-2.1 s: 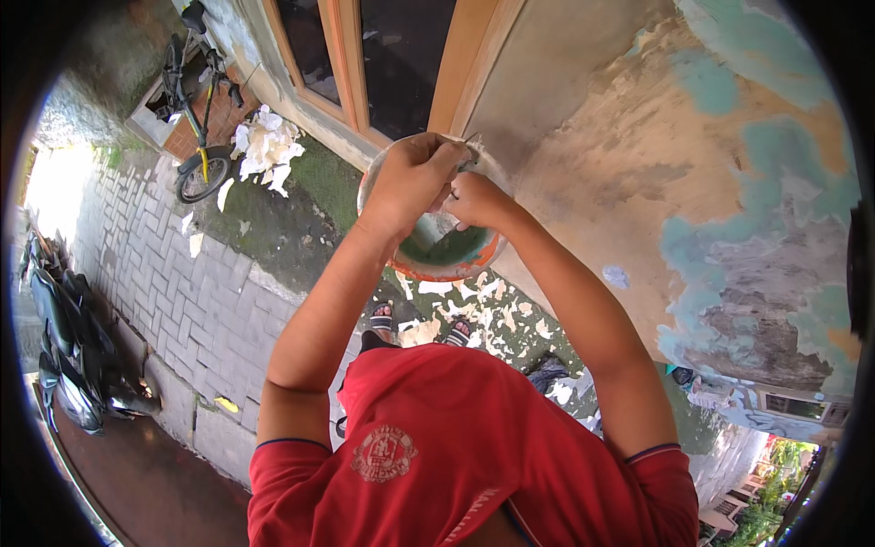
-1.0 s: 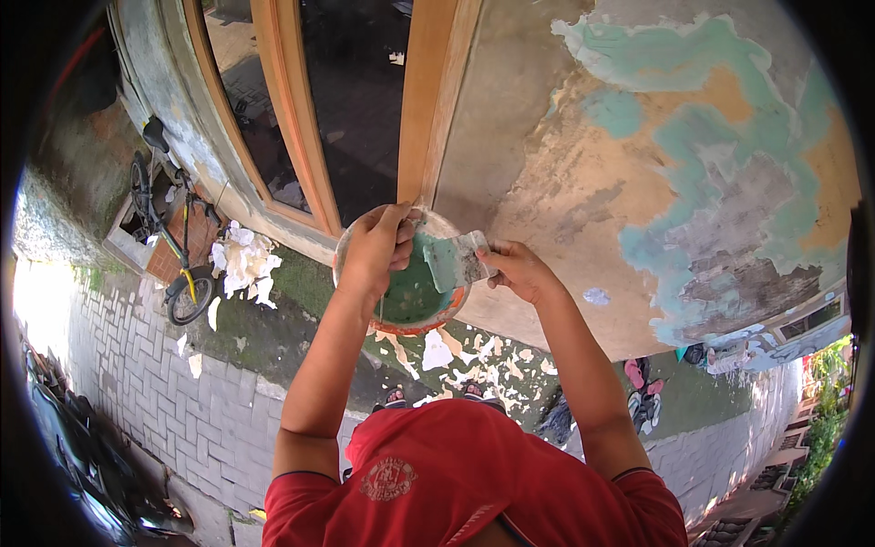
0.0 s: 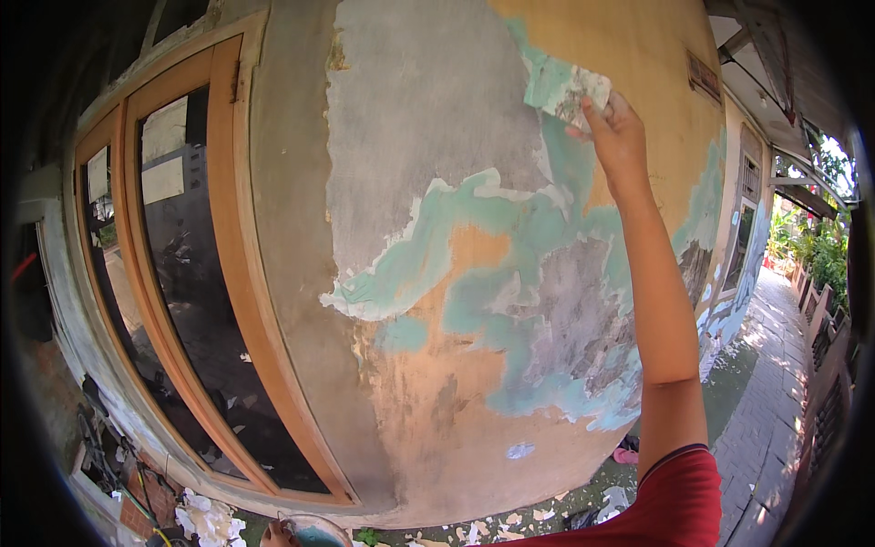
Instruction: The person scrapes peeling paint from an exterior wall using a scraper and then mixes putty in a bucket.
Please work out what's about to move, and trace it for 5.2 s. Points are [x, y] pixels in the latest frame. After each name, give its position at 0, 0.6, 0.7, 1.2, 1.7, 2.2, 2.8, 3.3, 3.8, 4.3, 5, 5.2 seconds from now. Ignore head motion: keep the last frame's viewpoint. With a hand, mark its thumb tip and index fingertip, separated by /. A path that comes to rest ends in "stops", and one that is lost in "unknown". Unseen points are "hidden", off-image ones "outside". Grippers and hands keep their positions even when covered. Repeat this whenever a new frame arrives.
wide metal scraper: [569, 93] [507, 22] [485, 31] [467, 28] [481, 37] [510, 46] [487, 66] [500, 72] [558, 31] [519, 22] [520, 24] [587, 30]
left hand: [272, 521]/[286, 524] [273, 528]/[289, 536] [273, 534]/[288, 542] [273, 538]/[281, 537] [272, 530]/[286, 533] [271, 533]/[286, 540] [265, 530]/[277, 536] [270, 536]/[288, 545] [268, 537]/[289, 546] [280, 541]/outside [287, 536]/[303, 542] [286, 529]/[301, 534]
right hand: [584, 96]/[581, 90] [494, 45]/[492, 33] [474, 57]/[468, 41] [456, 48]/[454, 40] [466, 62]/[465, 51] [494, 68]/[494, 55] [483, 94]/[478, 70] [490, 98]/[487, 74] [571, 24]/[564, 31] [528, 18]/[539, 26] [529, 20]/[540, 27] [589, 22]/[597, 38]

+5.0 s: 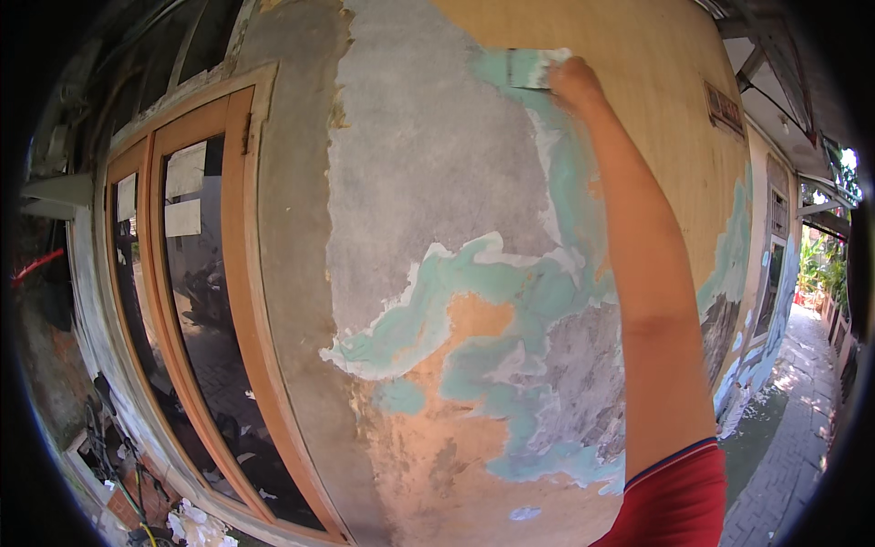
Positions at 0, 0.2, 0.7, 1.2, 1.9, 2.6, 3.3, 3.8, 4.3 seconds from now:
wide metal scraper: [537, 70] [606, 70] [600, 98] [574, 109] [537, 72] [526, 74] [547, 69] [649, 147] [623, 497]
left hand: outside outside outside outside outside [256, 545]/outside outside outside outside
right hand: [545, 65]/[558, 72] [607, 62]/[618, 78] [606, 87]/[625, 102] [584, 102]/[605, 112] [548, 67]/[560, 82] [538, 69]/[554, 85] [559, 66]/[567, 85] [658, 142]/[663, 170] [637, 491]/[628, 499]

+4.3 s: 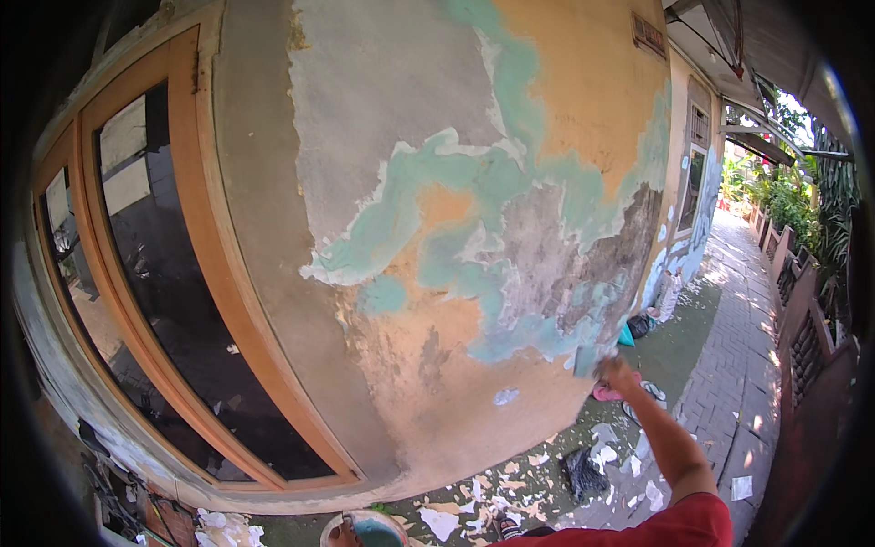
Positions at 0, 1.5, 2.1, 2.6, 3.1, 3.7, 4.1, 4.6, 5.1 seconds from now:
white and orange bucket of green putty: [365, 532] [578, 472] [565, 475] [547, 468] [553, 456] [532, 470] [520, 474] [509, 468] [480, 468]
wide metal scraper: [591, 364] [606, 456] hidden hidden hidden hidden hidden [506, 469] [477, 470]
left hand: [346, 516]/[348, 522] [571, 436]/[570, 444] [571, 439]/[567, 445] [550, 423]/[549, 432] [542, 429]/[541, 433] [533, 433]/[532, 440] [521, 435]/[521, 443] [499, 426]/[502, 433] [469, 437]/[472, 441]
right hand: [602, 356]/[595, 365] [613, 457]/[614, 449] [560, 474]/[559, 474] [533, 468]/[529, 463] [511, 483]/[508, 482] [500, 486]/[488, 488] [501, 483]/[489, 488] [510, 458]/[512, 451] [473, 488]/[474, 488]

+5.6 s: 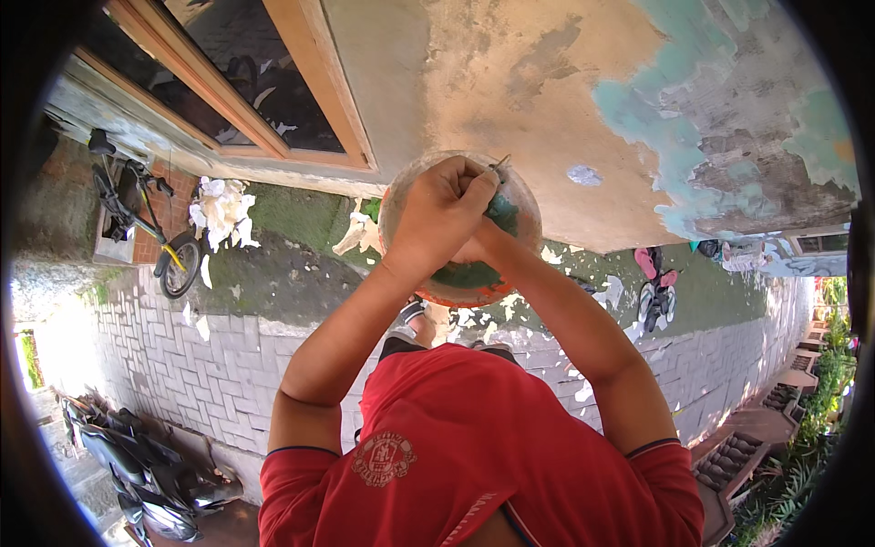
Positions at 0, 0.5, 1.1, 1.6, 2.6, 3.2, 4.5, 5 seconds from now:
white and orange bucket of green putty: [462, 232] [395, 181] [334, 195] hidden hidden hidden hidden hidden
wide metal scraper: [465, 216] [433, 193] hidden hidden hidden hidden hidden hidden
left hand: [488, 176]/[487, 186] [407, 113]/[420, 128] [279, 182]/[293, 192] [262, 232]/[277, 235] [266, 243]/[279, 245] [281, 240]/[292, 249] [275, 248]/[297, 258] [278, 259]/[296, 271]
right hand: [432, 248]/[421, 233] [441, 182]/[452, 176] unknown

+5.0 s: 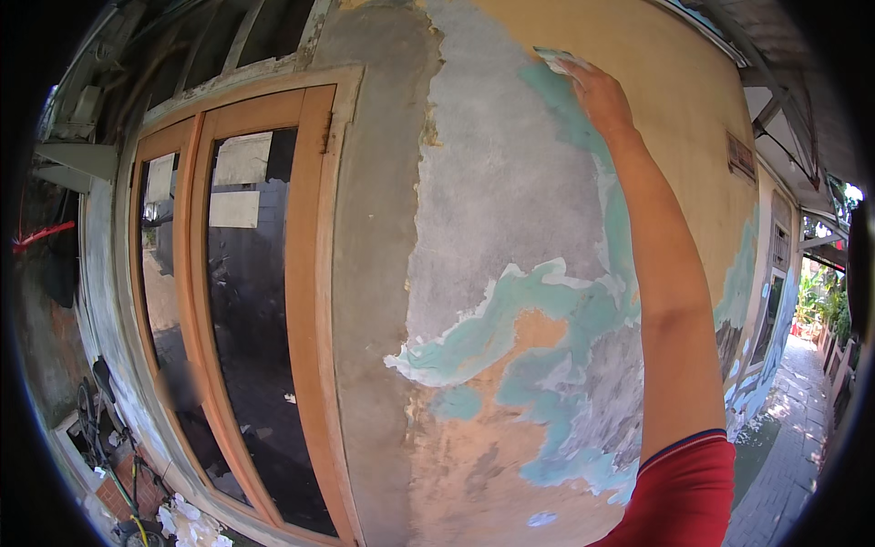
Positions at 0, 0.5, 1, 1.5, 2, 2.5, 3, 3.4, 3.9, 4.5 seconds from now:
wide metal scraper: [562, 62] [554, 98] [593, 96] [574, 122] [587, 137] [546, 104] [633, 427] outside hidden hidden
right hand: [577, 79]/[561, 62] [581, 115]/[562, 101] [612, 117]/[595, 98] [597, 143]/[579, 129] [610, 157]/[592, 137] [572, 126]/[552, 108] [644, 445]/[636, 430] outside unknown

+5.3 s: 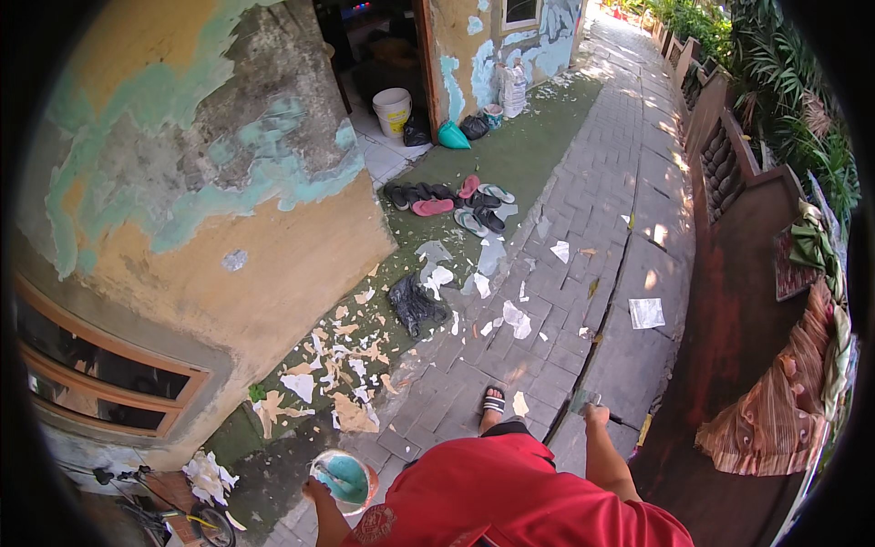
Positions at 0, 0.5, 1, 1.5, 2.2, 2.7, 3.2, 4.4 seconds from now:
white and orange bucket of green putty: [342, 483] [383, 370] [453, 247] [493, 158] [502, 101] [496, 107] [488, 116] [488, 113]
wide metal scraper: [585, 403] [614, 362] [648, 331] [639, 259] [588, 122] [539, 95] [514, 107] [467, 109]
left hand: [305, 473]/[309, 476] [352, 360]/[353, 362] [435, 235]/[434, 238] [475, 148]/[473, 151] [491, 98]/[489, 100] [491, 108]/[491, 110] [487, 119]/[490, 119] [469, 111]/[469, 114]
right hand: [584, 403]/[585, 406] [618, 363]/[615, 367] [650, 331]/[647, 335] [641, 256]/[640, 261] [592, 121]/[592, 125] [541, 92]/[541, 97] [516, 105]/[517, 107] [483, 108]/[484, 112]

